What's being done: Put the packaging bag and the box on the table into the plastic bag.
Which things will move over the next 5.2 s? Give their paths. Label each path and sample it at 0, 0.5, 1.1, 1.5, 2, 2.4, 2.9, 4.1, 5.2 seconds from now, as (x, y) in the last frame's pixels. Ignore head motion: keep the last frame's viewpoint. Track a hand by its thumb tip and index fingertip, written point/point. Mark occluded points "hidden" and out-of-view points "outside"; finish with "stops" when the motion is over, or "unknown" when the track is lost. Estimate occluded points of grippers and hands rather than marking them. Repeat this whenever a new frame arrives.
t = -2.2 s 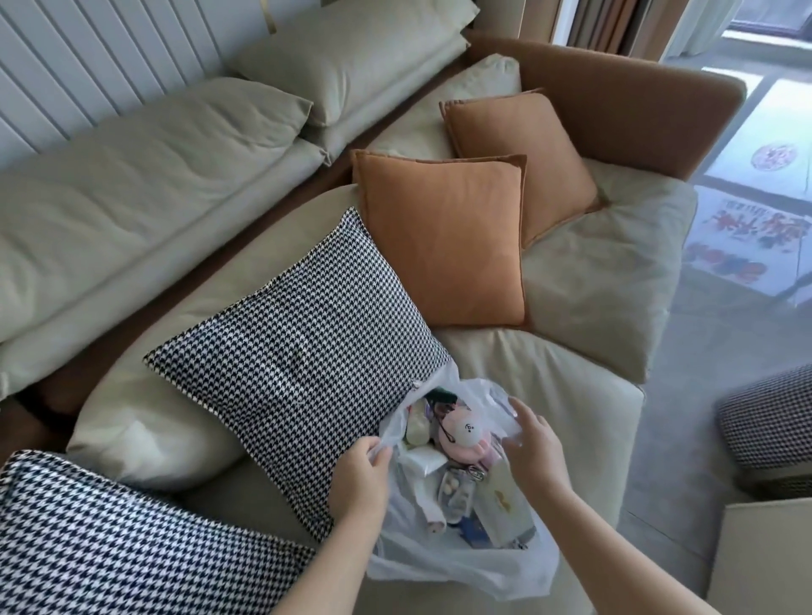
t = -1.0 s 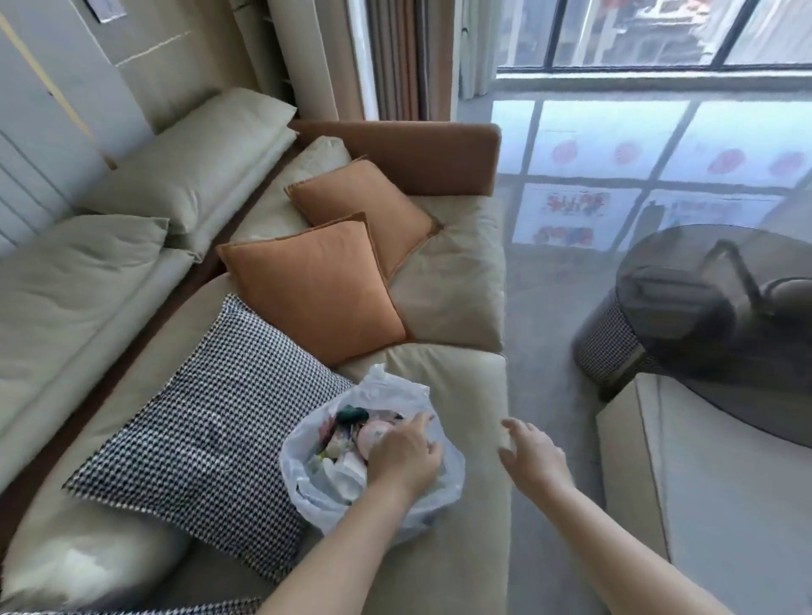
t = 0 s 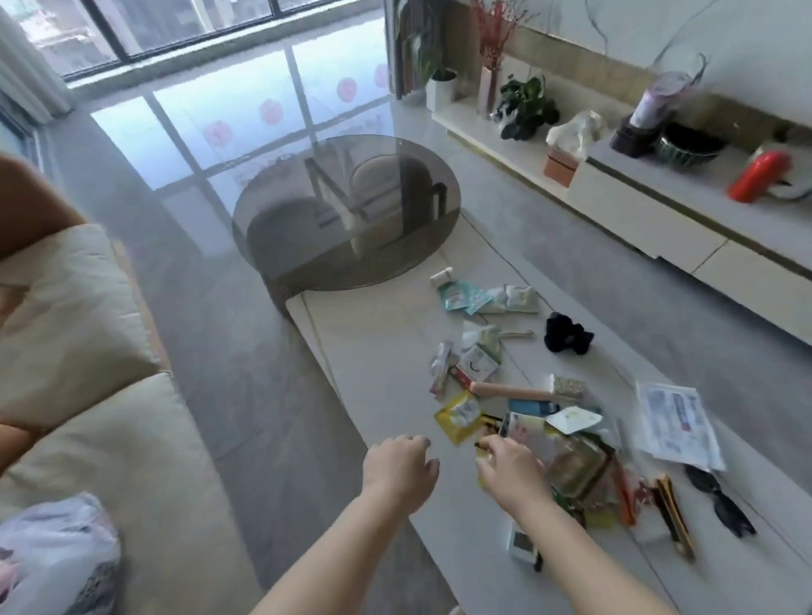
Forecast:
pink translucent box: (533, 437) (533, 437) (529, 454) (529, 454) (488, 439) (473, 439) (506, 448) (509, 453) (132, 486)
brown packet with green label: (580, 464) (580, 464) (575, 461) (577, 462) (548, 447) (523, 443) (565, 455) (567, 466) (216, 441)
left hand: (436, 453)/(426, 442) (534, 484)/(524, 478) (522, 449)/(505, 419) (529, 452)/(508, 436) (487, 437)/(489, 433) (474, 435)/(476, 431) (505, 447)/(506, 440) (521, 440)/(511, 436) (82, 506)/(79, 489)
right hand: (479, 449)/(478, 436) (596, 506)/(595, 499) (573, 466)/(601, 468) (573, 462)/(590, 470) (548, 450)/(556, 450) (523, 445)/(532, 445) (562, 456)/(573, 451) (563, 456)/(567, 454) (208, 432)/(216, 397)

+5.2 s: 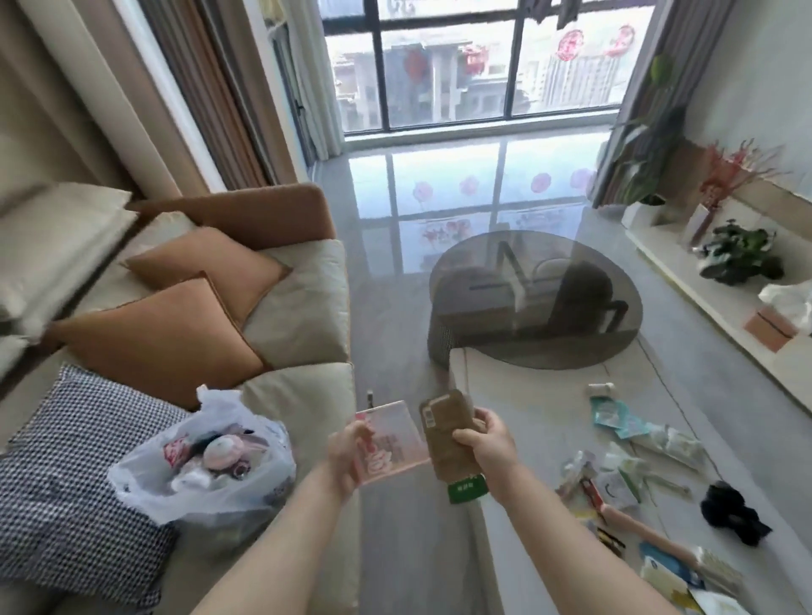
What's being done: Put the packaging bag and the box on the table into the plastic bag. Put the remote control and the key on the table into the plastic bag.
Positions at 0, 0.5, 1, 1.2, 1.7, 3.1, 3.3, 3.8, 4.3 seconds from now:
pink translucent box: (387, 441) (211, 457) (172, 472) (192, 463) (202, 474) (207, 480) stops
brown packet with green label: (452, 441) (279, 430) (204, 445) (210, 442) (213, 447) (236, 461) stops
left hand: (372, 438)/(376, 427) (172, 449)/(189, 443) (142, 463)/(141, 456) (156, 442)/(155, 444) (155, 457)/(150, 461) (468, 530)/(455, 531) outside outside outside
right hand: (454, 433)/(460, 413) (282, 417)/(272, 407) (199, 430)/(205, 412) (201, 424)/(195, 414) (223, 428)/(217, 415) (501, 547)/(504, 545) outside outside outside

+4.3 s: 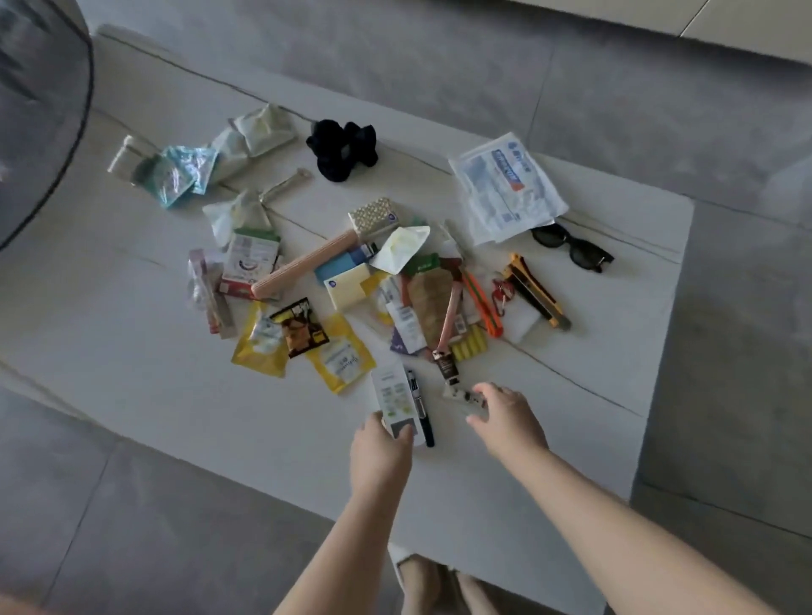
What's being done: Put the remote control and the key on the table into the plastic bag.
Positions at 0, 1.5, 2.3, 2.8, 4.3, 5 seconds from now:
white remote control with yellow sachet: (396, 403) (329, 344) (250, 459) outside outside outside
key with strap, bunched with a pen: (466, 396) (405, 377) (369, 429) outside outside outside
left hand: (405, 423)/(382, 412) (341, 351)/(313, 356) (255, 440)/(258, 442) outside outside unknown
right hand: (471, 409)/(475, 384) (397, 392)/(398, 388) (335, 444)/(341, 430) outside outside outside

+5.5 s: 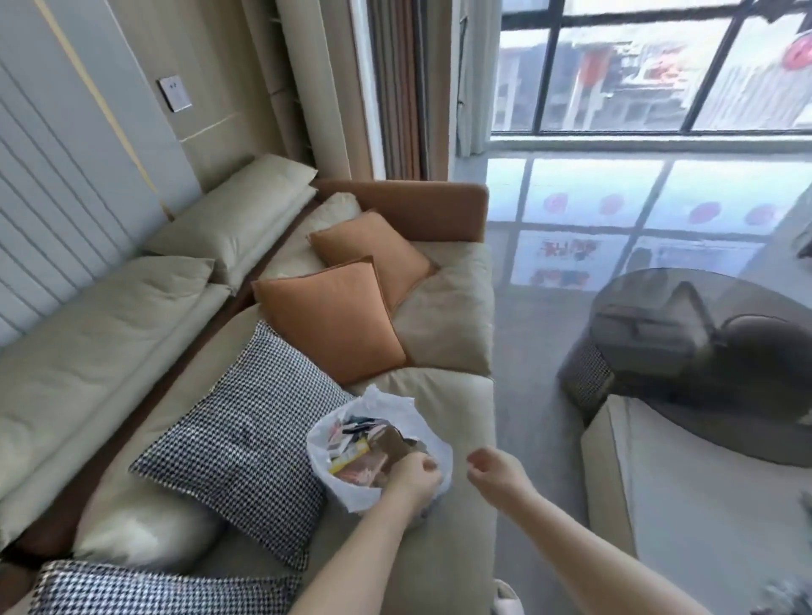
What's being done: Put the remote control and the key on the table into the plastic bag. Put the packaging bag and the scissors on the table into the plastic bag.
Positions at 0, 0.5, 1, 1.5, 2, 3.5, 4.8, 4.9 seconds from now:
left hand: (440, 474)/(444, 479) (690, 585)/(669, 583) outside outside outside outside outside outside
right hand: (472, 469)/(464, 461) (726, 604)/(713, 592) outside outside outside outside outside outside

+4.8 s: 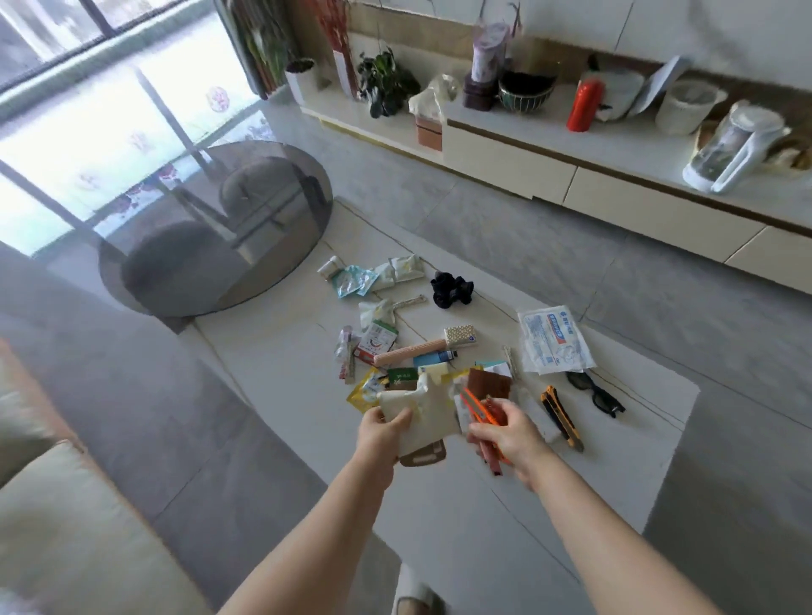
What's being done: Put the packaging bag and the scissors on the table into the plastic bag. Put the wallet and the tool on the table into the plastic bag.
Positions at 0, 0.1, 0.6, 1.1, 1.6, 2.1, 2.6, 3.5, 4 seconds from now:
pale packaging pouch bunched with brown packet: (419, 416) (389, 429) (133, 536) outside outside outside outside outside hidden
orange scissors bunched with small items: (483, 418) (457, 424) (191, 474) outside outside outside outside outside hidden
left hand: (413, 411)/(408, 409) (380, 430)/(375, 428) (70, 585)/(77, 564) outside outside outside outside outside/(2, 598) (329, 492)/(335, 486)
right hand: (469, 431)/(477, 405) (442, 444)/(452, 413) (152, 533)/(139, 502) outside outside outside outside (21, 575)/(54, 550) (389, 462)/(396, 461)

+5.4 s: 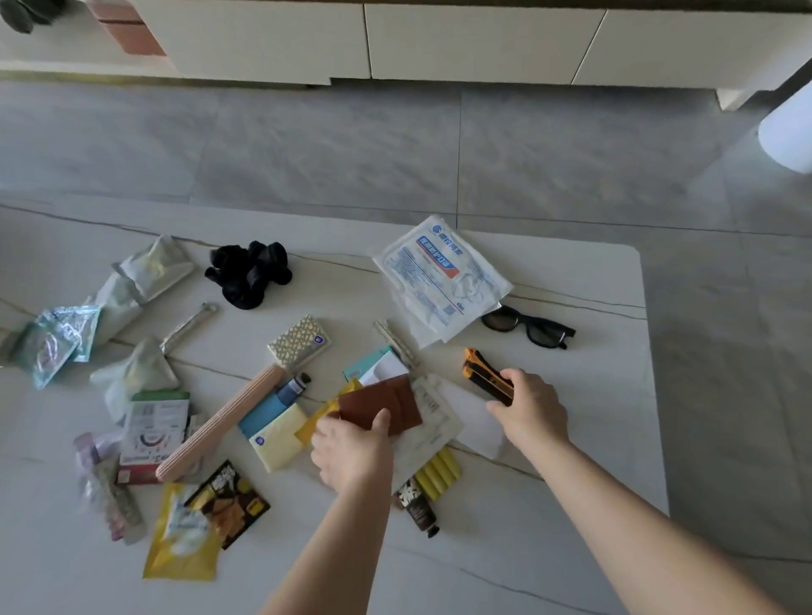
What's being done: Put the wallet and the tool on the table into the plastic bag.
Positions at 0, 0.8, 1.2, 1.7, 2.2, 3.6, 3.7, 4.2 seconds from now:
brown wallet with white packet: (381, 406) (399, 434) (398, 451) (372, 479) (328, 521) hidden hidden hidden
orange-black utility knife with white case: (490, 378) (458, 407) (452, 416) (436, 442) (394, 481) hidden hidden hidden
left hand: (380, 409)/(331, 424) (398, 430)/(362, 430) (400, 446)/(370, 453) (372, 480)/(353, 477) (326, 525)/(308, 522) unknown
right hand: (492, 396)/(504, 369) (461, 423)/(470, 398) (458, 445)/(486, 388) (444, 479)/(481, 444) (405, 526)/(446, 449) unknown

